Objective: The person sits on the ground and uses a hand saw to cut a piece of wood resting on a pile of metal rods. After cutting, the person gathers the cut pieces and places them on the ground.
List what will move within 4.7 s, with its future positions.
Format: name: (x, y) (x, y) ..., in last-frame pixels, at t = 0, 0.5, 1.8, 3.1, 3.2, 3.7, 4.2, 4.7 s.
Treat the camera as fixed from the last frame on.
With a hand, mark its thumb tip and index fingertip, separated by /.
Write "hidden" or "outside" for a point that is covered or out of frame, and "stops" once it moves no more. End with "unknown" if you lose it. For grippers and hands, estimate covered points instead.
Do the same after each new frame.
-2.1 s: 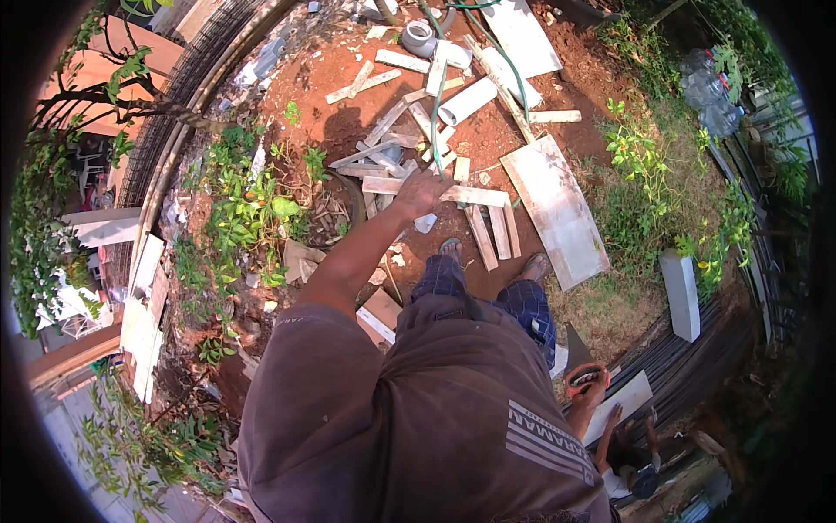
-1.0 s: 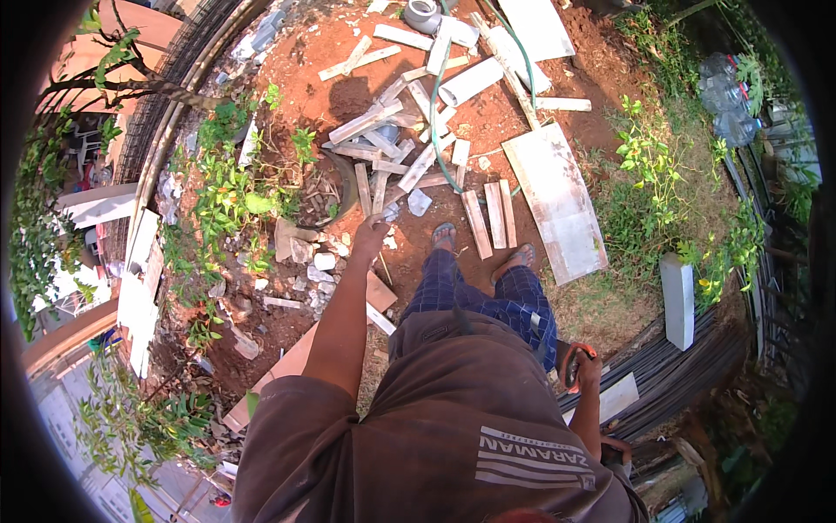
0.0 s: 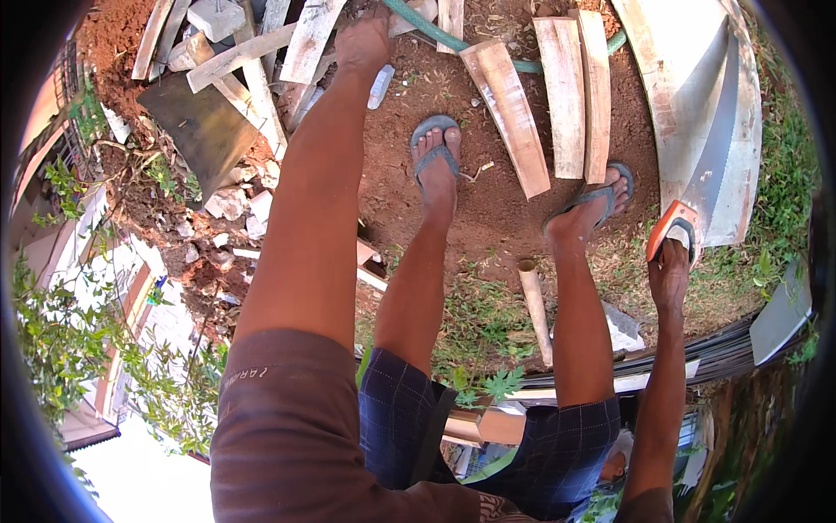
hand saw with orange handle: (705, 163) (712, 170) (687, 120) stops
brown wooden plank with nails: (408, 16) (297, 79) (594, 176) (430, 172) (434, 167) (411, 176) (381, 170) (401, 148)
long brown wooden plank: (153, 37) (153, 37) outside (343, 188) (349, 183) (284, 231) (272, 233) (283, 210)
left hand: (387, 42)/(381, 17) (214, 72)/(212, 56) (173, 19)/(155, 5) (355, 209)/(354, 160) (357, 207)/(360, 158) (280, 251)/(323, 183) (254, 251)/(294, 182) (262, 244)/(298, 167)
right hand: (659, 259)/(663, 253) (649, 268)/(656, 258) (573, 238)/(593, 186) (379, 78)/(388, 37) (358, 50)/(373, 15) outside outside outside

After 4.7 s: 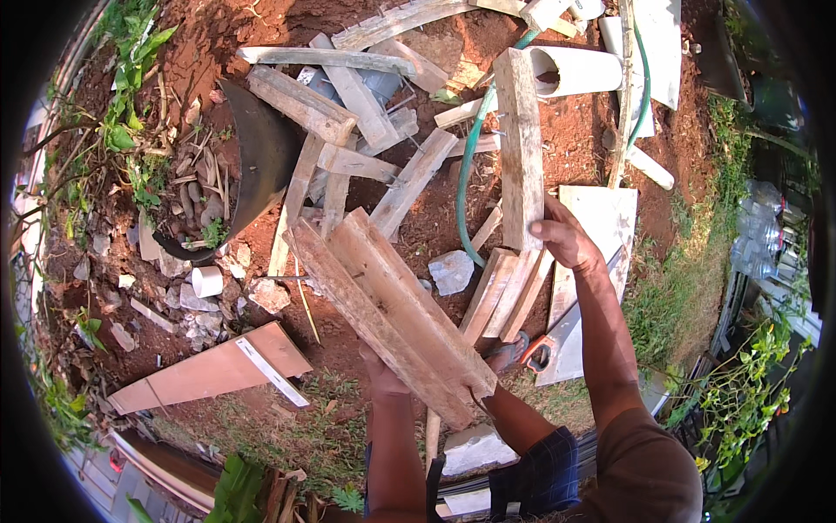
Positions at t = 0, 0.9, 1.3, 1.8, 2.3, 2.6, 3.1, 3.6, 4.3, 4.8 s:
thick pale wooden block: (302, 105) (302, 105) (302, 105) (302, 105) (302, 105) (302, 105) (299, 103) (374, 94) (432, 365) (468, 343)
short cut wood piece: (512, 290) (512, 290) (512, 290) (519, 275) (497, 284) (504, 299) (478, 296) stops
right hand: (532, 227)/(516, 194) (537, 313)/(535, 293) (485, 292)/(524, 285) (479, 293)/(523, 280) (477, 294)/(494, 292) (490, 302)/(499, 295) (332, 122)/(346, 76) (402, 96)/(377, 106) (464, 454)/(488, 396) (488, 306)/(500, 286)

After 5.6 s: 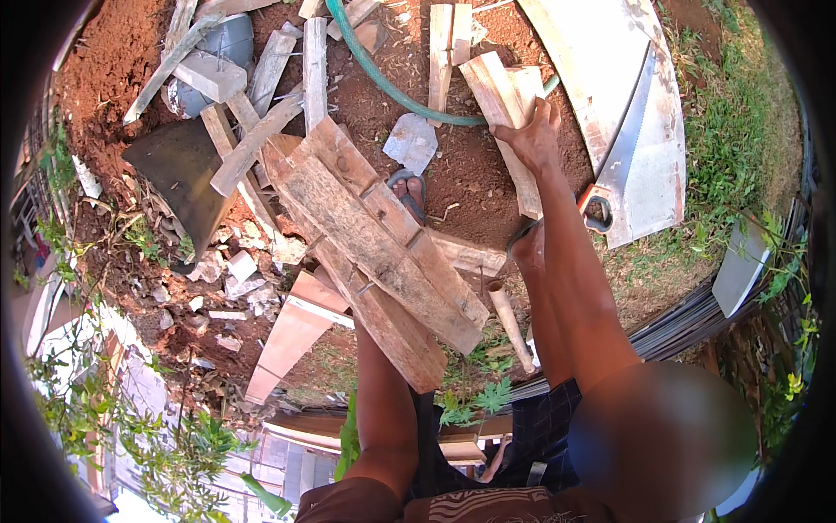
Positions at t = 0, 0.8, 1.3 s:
short cut wood piece: (512, 163) (515, 168) (459, 148)
short cut wood piece: (502, 120) (518, 131) (475, 144)
narrow cut wood piece: (528, 98) (533, 106) (503, 137)
right hand: (493, 133)/(540, 98) (520, 133)/(550, 82) (492, 144)/(523, 110)

